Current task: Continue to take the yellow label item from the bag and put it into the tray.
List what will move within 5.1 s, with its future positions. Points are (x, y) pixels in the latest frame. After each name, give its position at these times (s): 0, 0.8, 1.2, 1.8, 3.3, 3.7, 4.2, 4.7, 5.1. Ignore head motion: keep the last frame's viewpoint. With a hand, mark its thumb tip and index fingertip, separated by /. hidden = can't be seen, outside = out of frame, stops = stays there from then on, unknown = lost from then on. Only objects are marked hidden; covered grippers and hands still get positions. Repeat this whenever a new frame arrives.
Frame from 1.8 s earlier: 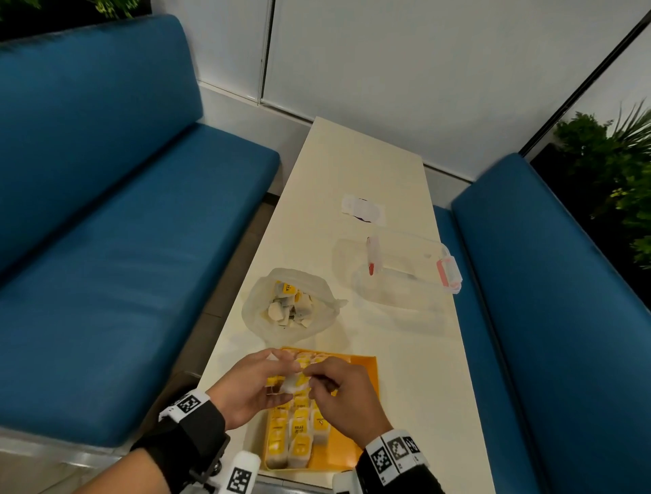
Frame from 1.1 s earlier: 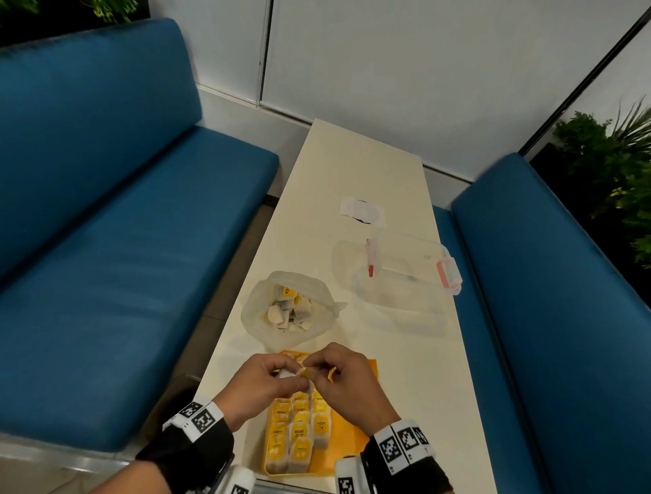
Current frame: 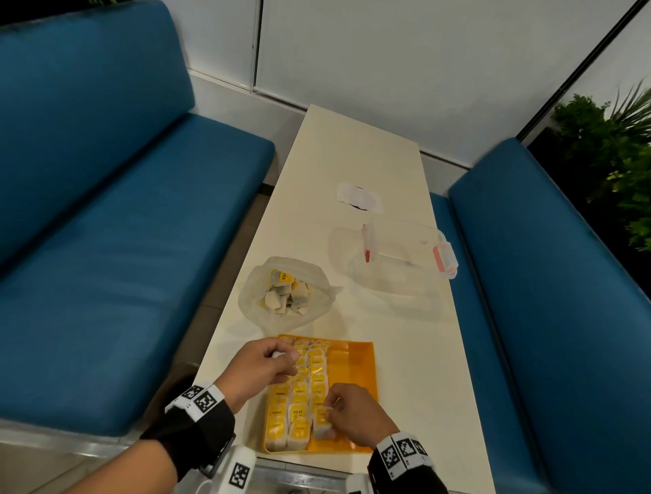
translucent plastic bag: (286, 293) (286, 293) (286, 293) (286, 293) (286, 293) (286, 293) (286, 293) (286, 293) (301, 281)
yellow-label tea bag: hidden hidden (281, 365) (297, 348) (322, 368) (323, 423) (319, 419) (319, 423) hidden
left hand: (297, 355)/(295, 356) (295, 354)/(295, 358) (287, 339)/(304, 344) (306, 351)/(302, 337) (312, 361)/(307, 360) (281, 382)/(284, 362) (281, 383)/(284, 360) (290, 300)/(294, 302) (283, 297)/(281, 295)
right hand: (331, 414)/(326, 411) (326, 405)/(323, 402) (302, 367)/(308, 371) (306, 363)/(314, 362) (327, 365)/(332, 366) (329, 422)/(333, 416) (325, 417)/(328, 410) (325, 298)/(346, 293) (328, 285)/(324, 283)

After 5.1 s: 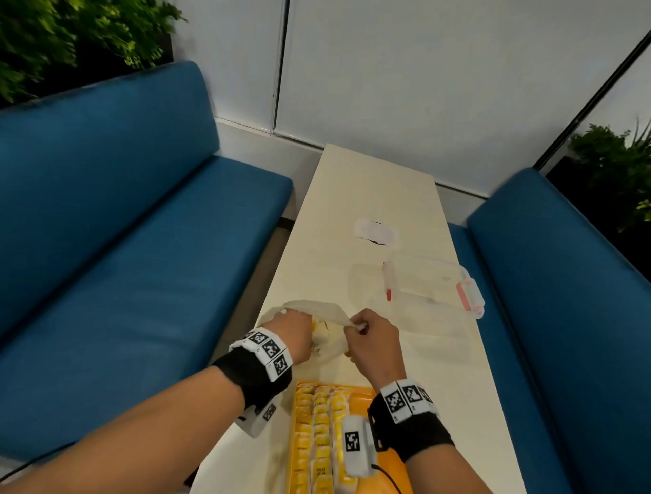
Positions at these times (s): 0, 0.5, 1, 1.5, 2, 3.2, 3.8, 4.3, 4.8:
translucent plastic bag: (323, 328) (321, 320) (325, 322) (327, 313) (342, 321) (315, 326) stops
bunch of yellow-label tea bags: hidden hidden hidden hidden (325, 311) (294, 367) (294, 399) (281, 403) (275, 415)
yellow-label tea bag: hidden hidden hidden hidden hidden hidden hidden (315, 392) (336, 409)
left hand: (304, 340)/(302, 338) (325, 340)/(322, 332) (317, 337)/(320, 331) (337, 330)/(338, 324) (325, 298)/(337, 294) (298, 353)/(294, 338) (310, 375)/(316, 370) (292, 375)/(300, 373) (285, 385)/(289, 382)
right hand: (351, 329)/(347, 327) (348, 330)/(345, 331) (352, 332)/(346, 331) (362, 323)/(356, 324) (369, 326)/(368, 326) (313, 376)/(302, 350) (307, 386)/(301, 358) (317, 391)/(315, 393) (342, 404)/(350, 405)

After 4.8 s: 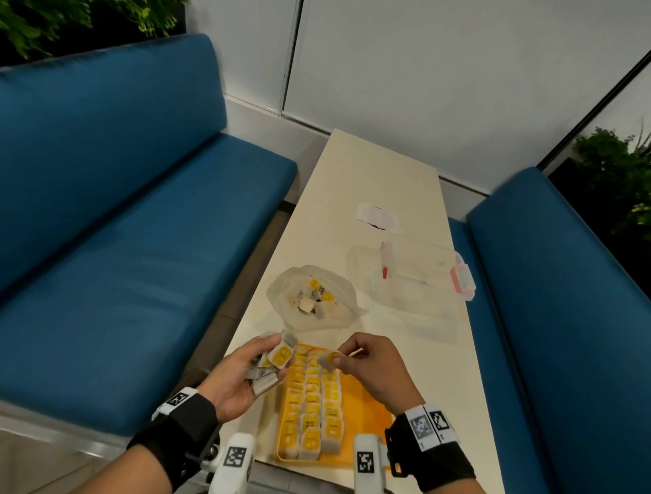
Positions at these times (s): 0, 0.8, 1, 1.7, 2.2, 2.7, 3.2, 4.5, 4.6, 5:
bunch of yellow-label tea bags: (272, 365) (295, 380) (297, 385) (296, 388) (299, 386) (295, 390) (291, 379) (286, 382) stops
yellow-label tea bag: (329, 360) (332, 442) stops
yellow-label tea bag: hidden hidden hidden hidden hidden (308, 378) (321, 364) (350, 370) (349, 370) (346, 365)
left hand: (283, 339)/(286, 338) (307, 359)/(309, 355) (310, 362)/(312, 358) (311, 367)/(311, 363) (313, 364)/(313, 362) (316, 357)/(323, 360) (308, 351)/(312, 353) (301, 355)/(306, 359) stops
right hand: (334, 360)/(341, 361) (335, 440)/(334, 436) (332, 440)/(332, 435) (332, 450)/(335, 438) (335, 393)/(336, 382) (320, 380)/(305, 363) (329, 366)/(322, 361) (358, 364)/(356, 362) (349, 366)/(357, 365) (345, 357)/(355, 357)

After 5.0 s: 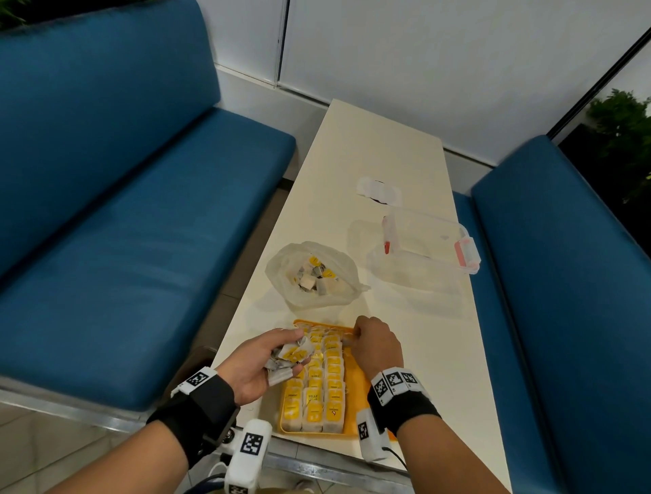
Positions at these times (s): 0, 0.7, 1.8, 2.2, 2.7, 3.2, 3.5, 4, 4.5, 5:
yellow-label tea bag: hidden hidden (305, 349) (320, 349) (334, 338) (349, 331) (356, 346) (353, 355) (351, 350) (351, 349)
left hand: (304, 333)/(305, 336) (304, 330)/(309, 333) (310, 328)/(315, 334) (310, 326)/(314, 332) (305, 319)/(312, 328) (300, 318)/(310, 327) (302, 323)/(311, 330) (308, 329)/(314, 334) stops
right hand: (347, 333)/(357, 333) (355, 336)/(362, 335) (322, 352)/(308, 345) (321, 354)/(319, 350) (339, 337)/(340, 335) (352, 333)/(357, 331) (366, 350)/(363, 340) (363, 358)/(356, 353) (361, 346)/(359, 341) (360, 345)/(358, 341)

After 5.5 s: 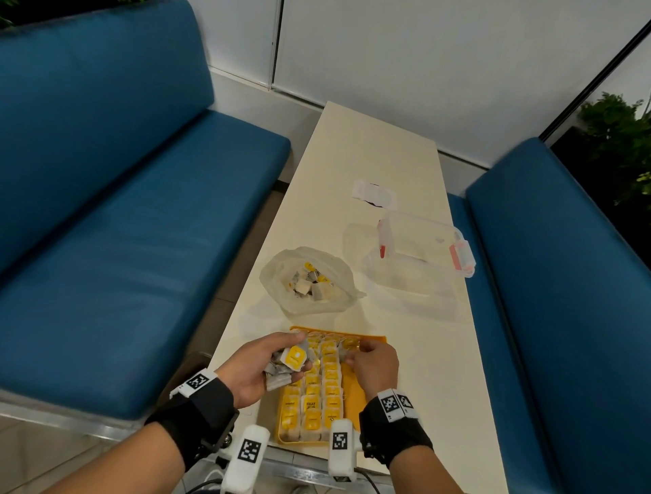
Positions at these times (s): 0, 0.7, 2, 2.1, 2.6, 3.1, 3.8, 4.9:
bunch of yellow-label tea bags: (288, 364) (280, 361) (278, 353) stops
yellow-label tea bag: hidden hidden (315, 334) (331, 332) (348, 360) (339, 355) (339, 352) hidden
left hand: (306, 334)/(309, 342) (298, 332)/(303, 341) (295, 320)/(301, 335) (296, 320)/(300, 335) (297, 322)/(301, 334) (297, 321)/(299, 333) (290, 315)/(302, 335) (298, 323)/(303, 335)
right hand: (347, 355)/(346, 348) (371, 338)/(376, 326) (320, 336)/(324, 331) (339, 334)/(339, 327) (358, 364)/(352, 352) (342, 360)/(342, 350) (348, 354)/(348, 346) (306, 352)/(307, 350)

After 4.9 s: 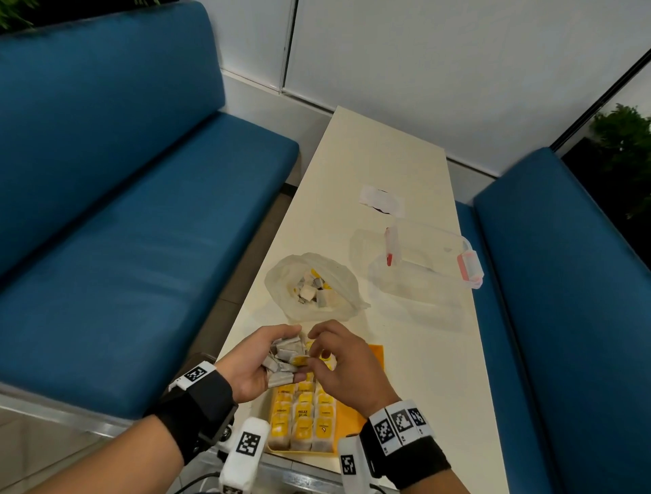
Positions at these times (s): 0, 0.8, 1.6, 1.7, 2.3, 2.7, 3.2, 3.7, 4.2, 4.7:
yellow-label tea bag: (301, 361) (311, 348) (352, 372) (350, 375) (342, 366) (344, 363) (342, 368) (341, 375) stops
left hand: (303, 331)/(308, 342) (306, 332)/(307, 339) (306, 331)/(307, 340) (306, 331)/(307, 340) (305, 331)/(306, 341) (301, 326)/(306, 337) (307, 320)/(318, 337) (307, 321)/(315, 337) (325, 341)/(320, 339) (321, 347)/(319, 337)
right hand: (310, 360)/(312, 358) (320, 351)/(315, 346) (361, 368)/(356, 367) (360, 368)/(353, 365) (348, 366)/(348, 361) (353, 363)/(353, 359) (314, 356)/(317, 341) (330, 349)/(332, 344) (324, 349)/(329, 350) (328, 351)/(334, 344)

